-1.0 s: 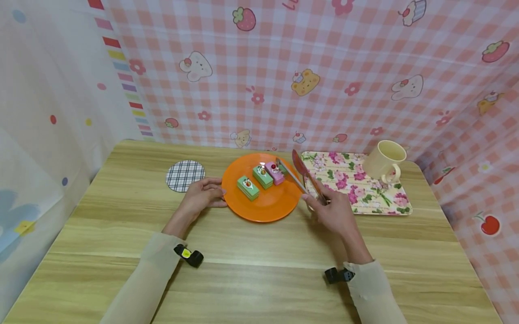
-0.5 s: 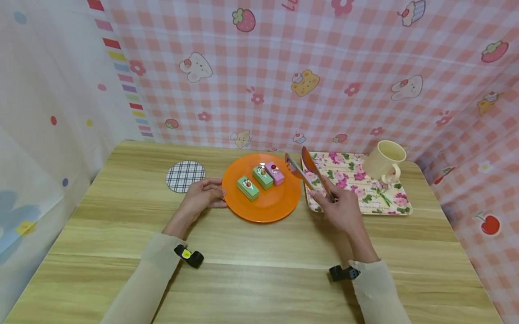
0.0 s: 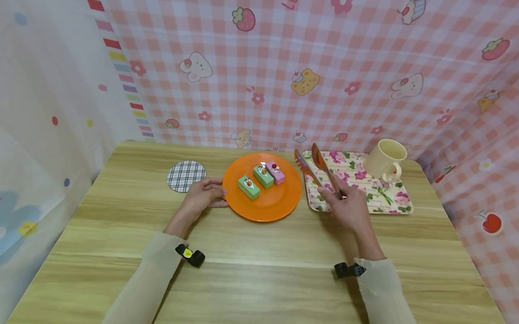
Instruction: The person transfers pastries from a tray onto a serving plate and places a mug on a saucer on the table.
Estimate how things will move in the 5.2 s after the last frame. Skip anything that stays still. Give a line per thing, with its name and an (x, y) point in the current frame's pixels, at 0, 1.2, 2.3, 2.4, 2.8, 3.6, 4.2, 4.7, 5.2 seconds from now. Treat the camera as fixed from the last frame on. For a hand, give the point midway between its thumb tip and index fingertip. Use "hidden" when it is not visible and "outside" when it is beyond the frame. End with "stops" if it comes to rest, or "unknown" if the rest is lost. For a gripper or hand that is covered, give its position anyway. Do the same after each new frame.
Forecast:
metal tongs: (328, 184) (351, 182) (370, 198) (370, 198) (367, 205) (363, 211) stops
right hand: (321, 179) (343, 174) (361, 190) (362, 191) (361, 198) (357, 210) (356, 211) (359, 208) (374, 190)

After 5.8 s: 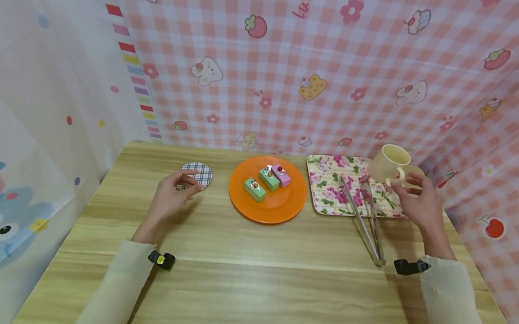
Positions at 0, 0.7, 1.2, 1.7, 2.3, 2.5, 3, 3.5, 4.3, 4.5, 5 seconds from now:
pale yellow mug: (389, 165) (389, 165) (389, 164) (389, 164) (389, 164) (389, 164) (390, 166) (399, 165) (390, 161) (384, 160) (365, 161)
left hand: (202, 178) (189, 178) stops
right hand: (395, 176) (390, 175) (388, 176) (387, 173) (386, 171) (388, 172) (390, 173) (401, 173) (398, 175) (391, 175) (374, 175)

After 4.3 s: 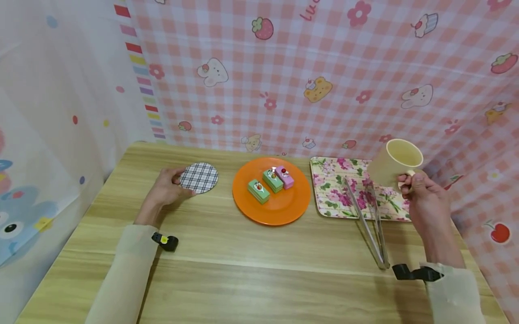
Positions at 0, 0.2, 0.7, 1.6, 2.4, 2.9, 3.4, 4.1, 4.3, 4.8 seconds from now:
pale yellow mug: (396, 164) (390, 163) (371, 164) (337, 161) (292, 160) (267, 165) (245, 165) (215, 165) (210, 164) (201, 164)
right hand: (403, 178) (397, 178) (380, 178) (349, 174) (307, 174) (280, 177) (254, 176) (223, 174) (218, 173) (208, 172)

